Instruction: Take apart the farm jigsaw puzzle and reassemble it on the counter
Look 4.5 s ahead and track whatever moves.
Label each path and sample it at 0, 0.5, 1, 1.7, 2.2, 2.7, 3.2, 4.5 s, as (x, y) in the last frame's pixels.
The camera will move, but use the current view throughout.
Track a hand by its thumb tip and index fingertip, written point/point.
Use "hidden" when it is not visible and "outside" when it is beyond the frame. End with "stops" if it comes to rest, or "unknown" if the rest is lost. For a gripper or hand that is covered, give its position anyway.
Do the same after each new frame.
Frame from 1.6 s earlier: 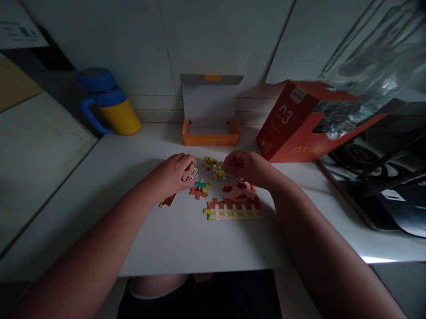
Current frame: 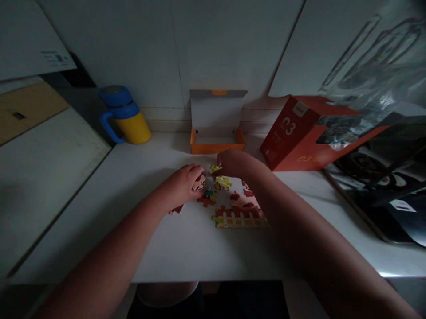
yellow-green edge jigsaw piece: (216, 167) (223, 166) (236, 173) (236, 174) (236, 174) (236, 174) (235, 173) hidden
right hand: (214, 174)/(219, 166) (221, 172)/(221, 164) (235, 176)/(232, 169) (235, 177)/(232, 171) (238, 173)/(231, 169) (242, 178)/(238, 172) (238, 179)/(236, 171) (227, 196)/(222, 177)

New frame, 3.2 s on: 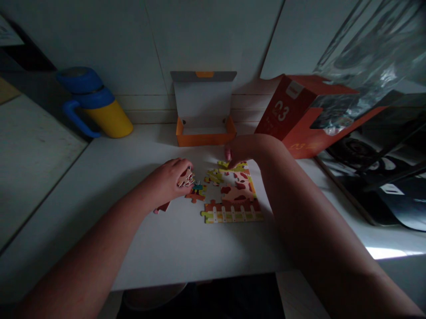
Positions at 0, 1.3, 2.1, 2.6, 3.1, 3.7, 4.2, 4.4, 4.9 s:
stack of jigsaw pieces: (186, 178) (185, 180) (185, 181) (185, 181) (185, 181) (185, 180) (184, 169) stops
yellow-green edge jigsaw piece: (214, 177) (209, 175) (209, 166) (210, 167) (212, 166) (211, 167) hidden hidden hidden
left hand: (189, 184)/(192, 173) (189, 187)/(193, 174) (189, 187)/(191, 176) (189, 187)/(191, 176) (189, 187)/(191, 176) (189, 187)/(191, 176) (194, 181)/(189, 157) stops
right hand: (229, 172)/(227, 163) (217, 190)/(212, 171) (215, 166)/(209, 160) (216, 165)/(209, 163) (223, 166)/(220, 164) (225, 164)/(218, 167) (205, 177)/(199, 169) (202, 171)/(198, 168) (202, 170)/(198, 169)

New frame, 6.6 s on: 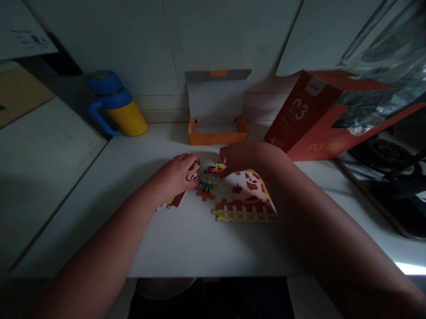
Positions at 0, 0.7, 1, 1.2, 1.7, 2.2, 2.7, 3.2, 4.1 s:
stack of jigsaw pieces: (193, 171) (191, 170) (190, 169) (191, 170) (189, 168) (185, 163) (186, 164) stops
jigsaw piece with farmer's head: (212, 173) (207, 173) (206, 179) (207, 178) (205, 178) stops
green and pink jigsaw piece: hidden hidden hidden hidden hidden hidden hidden (194, 165) (222, 167)
left hand: (196, 180)/(199, 168) (194, 179)/(196, 167) (193, 177)/(194, 166) (192, 177)/(195, 167) (192, 175)/(194, 166) (189, 172)/(190, 161) (189, 172)/(191, 160) (198, 174)/(194, 154) (194, 172)/(194, 158)
right hand: (223, 179)/(224, 167) (220, 173)/(217, 168) (217, 179)/(215, 175) (219, 177)/(217, 175) (212, 178)/(212, 173) (204, 177)/(206, 171) (205, 176)/(209, 171) (200, 165)/(201, 162) (228, 164)/(235, 165)

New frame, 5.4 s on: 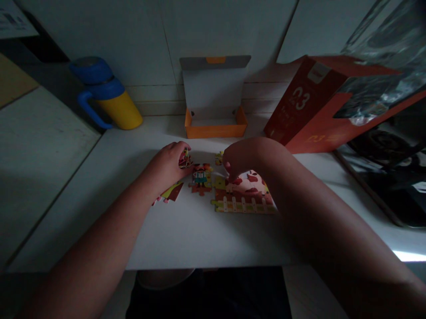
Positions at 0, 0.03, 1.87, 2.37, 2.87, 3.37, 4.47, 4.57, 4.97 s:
left hand: (192, 166)/(191, 151) (192, 166)/(191, 151) (192, 167)/(191, 154) (197, 167)/(193, 155) (195, 167)/(193, 156) (194, 168)/(193, 155) (192, 167)/(192, 154) (192, 167)/(192, 154) (193, 173)/(196, 160)

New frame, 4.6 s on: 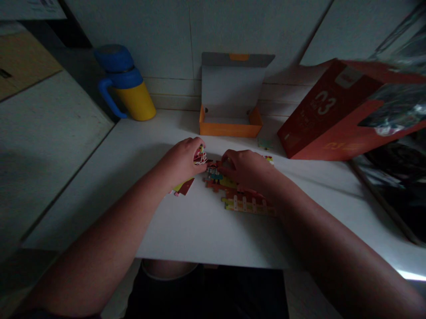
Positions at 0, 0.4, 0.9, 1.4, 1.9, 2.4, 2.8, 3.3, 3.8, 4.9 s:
stack of jigsaw pieces: (200, 156) (202, 159) (201, 159) (202, 157) (200, 156) (199, 152) (198, 151) (198, 152) (199, 153) (211, 165)
jigsaw piece with farmer's head: (214, 167) (213, 166) (211, 165) (213, 162) (212, 160) (215, 156) (216, 165) (216, 168) stops
left hand: (203, 163)/(205, 150) (205, 169)/(208, 156) (203, 168)/(206, 156) (204, 164)/(204, 153) (203, 164)/(202, 154) (206, 161)/(202, 151) (206, 159)/(201, 149) (206, 160)/(202, 150) (206, 160)/(202, 150) (217, 175)/(219, 149)
right hand: (221, 167)/(226, 162) (214, 170)/(222, 161) (218, 167)/(211, 166) (224, 166)/(225, 159) (218, 164)/(220, 156) (219, 158)/(223, 156) (221, 164)/(227, 163) (221, 169)/(223, 164) (235, 157)/(236, 152) (221, 172)/(221, 155)

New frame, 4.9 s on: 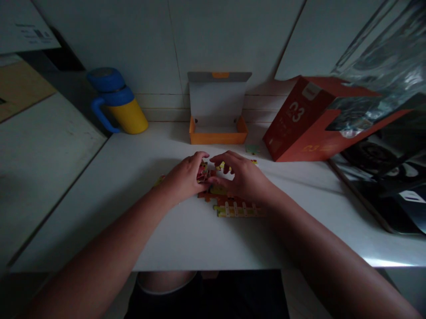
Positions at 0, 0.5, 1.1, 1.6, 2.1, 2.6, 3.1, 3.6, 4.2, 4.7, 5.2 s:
stack of jigsaw pieces: (202, 173) (204, 175) (191, 160) (190, 160) (191, 161) (192, 162) (192, 161) (180, 152) (179, 151) (175, 148) (175, 147)
pink pig jigsaw piece: hidden (207, 176) (211, 177) (209, 210) (209, 209) (208, 209) (198, 211) (190, 210) (187, 213) stops
green and brown jigsaw piece: (176, 196) (176, 196) (176, 196) (176, 196) (176, 196) (176, 196) (176, 196) (176, 196) (167, 199) stops
left hand: (208, 182)/(209, 158) (209, 186)/(213, 156) (196, 169)/(194, 153) (197, 169)/(193, 153) (198, 171)/(194, 156) (198, 171)/(195, 157) (198, 170)/(194, 157) (188, 161)/(180, 146) (185, 160)/(179, 146) (182, 157)/(174, 144) (181, 158)/(174, 145)
right hand: (211, 180)/(211, 163) (210, 183)/(209, 166) (219, 184)/(217, 168) (215, 222)/(211, 197) (215, 220)/(212, 195) (214, 220)/(211, 195) (208, 219)/(204, 201) (196, 220)/(198, 203) (173, 200)/(175, 186) (174, 201)/(176, 184) (173, 207)/(175, 182)

